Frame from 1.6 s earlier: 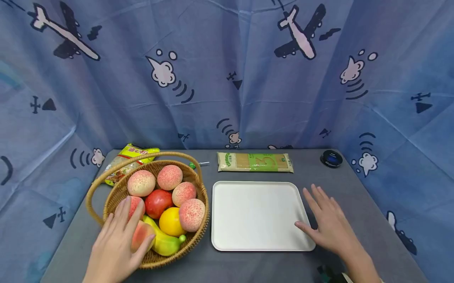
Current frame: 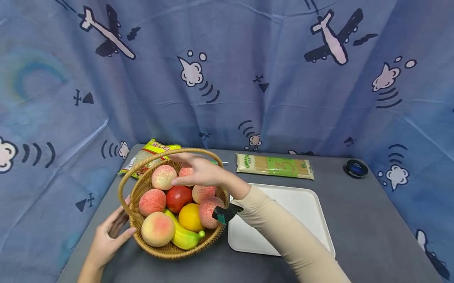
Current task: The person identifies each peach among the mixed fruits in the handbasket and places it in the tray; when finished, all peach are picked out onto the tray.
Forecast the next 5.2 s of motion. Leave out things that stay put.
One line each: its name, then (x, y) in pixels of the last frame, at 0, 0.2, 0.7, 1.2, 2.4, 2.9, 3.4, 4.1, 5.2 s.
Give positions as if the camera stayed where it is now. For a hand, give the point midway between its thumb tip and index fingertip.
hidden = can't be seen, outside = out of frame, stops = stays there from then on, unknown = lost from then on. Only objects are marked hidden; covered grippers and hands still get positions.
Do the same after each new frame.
pale speckled pink peach: (164, 178) (164, 178) (164, 178) (163, 178) (162, 177) (156, 172) (176, 191) (244, 179) (247, 189)
right hand: (179, 168) (169, 162) (166, 168) (169, 171) (169, 175) (165, 171) (184, 189) (249, 178) (252, 185)

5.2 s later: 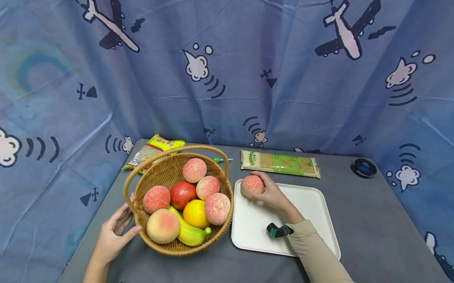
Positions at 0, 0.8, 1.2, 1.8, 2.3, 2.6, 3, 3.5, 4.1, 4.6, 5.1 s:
speckled pink peach: (218, 208) (218, 208) (218, 208) (218, 208) (219, 210) (219, 208) (217, 202) (246, 189) (286, 188) (283, 189) (282, 190)
right hand: (257, 184) (247, 185) (228, 201) (220, 206) (220, 209) (221, 207) (223, 200) (253, 187) (293, 184) (291, 185) (289, 185)

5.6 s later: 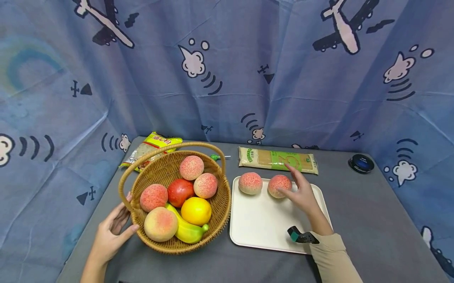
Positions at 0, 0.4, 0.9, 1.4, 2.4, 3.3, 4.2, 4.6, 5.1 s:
reddish speckled peach: (154, 197) (154, 197) (154, 197) (154, 197) (153, 198) (158, 187) (227, 190) (270, 183) (306, 188)
right hand: (287, 175) (261, 180) (217, 183) (174, 179) (159, 197) (163, 186) (234, 188) (278, 179) (314, 184)

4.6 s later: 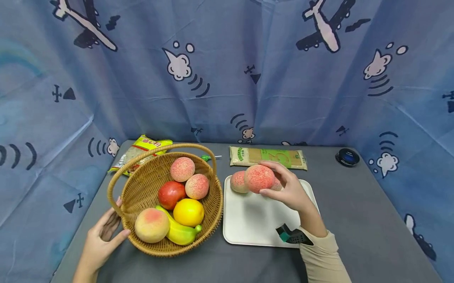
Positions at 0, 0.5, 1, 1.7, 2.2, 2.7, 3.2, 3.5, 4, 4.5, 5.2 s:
reddish speckled peach: (260, 179) (295, 183) (301, 189) stops
large yellow peach with red blush: (152, 225) (152, 225) (152, 225) (152, 225) (152, 225) (152, 225) (152, 225) (152, 225) (151, 225) (151, 224) (180, 200)
right hand: (267, 176) (303, 179) (310, 183) (311, 182) (290, 179) (227, 185) (175, 194) (158, 205) (154, 221) (155, 222) (189, 197)

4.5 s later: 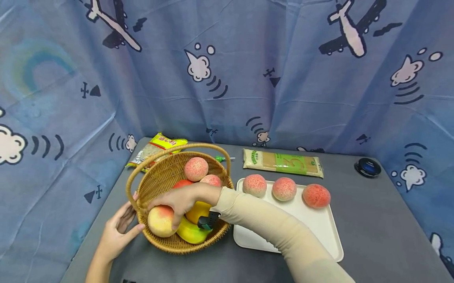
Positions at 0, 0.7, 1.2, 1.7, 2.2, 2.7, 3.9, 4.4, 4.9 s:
large yellow peach with red blush: (164, 221) (195, 199) (246, 201) (259, 215) (259, 223) (258, 223) (254, 224) stops
right hand: (168, 219) (203, 197) (255, 199) (266, 213) (263, 220) (264, 219) (202, 175) (194, 160) (199, 164)

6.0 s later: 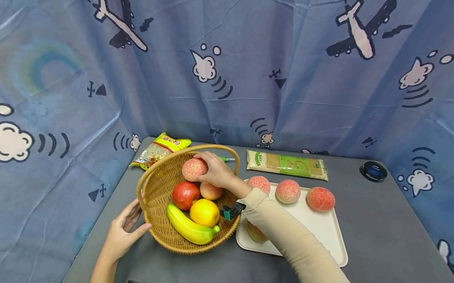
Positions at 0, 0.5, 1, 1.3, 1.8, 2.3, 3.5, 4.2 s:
speckled pink peach: (195, 170) (194, 166) (204, 182) (231, 186) (283, 208) (297, 227) stops
right hand: (201, 167) (200, 165) (211, 180) (239, 185) (292, 208) (304, 223) (280, 204) (222, 185)

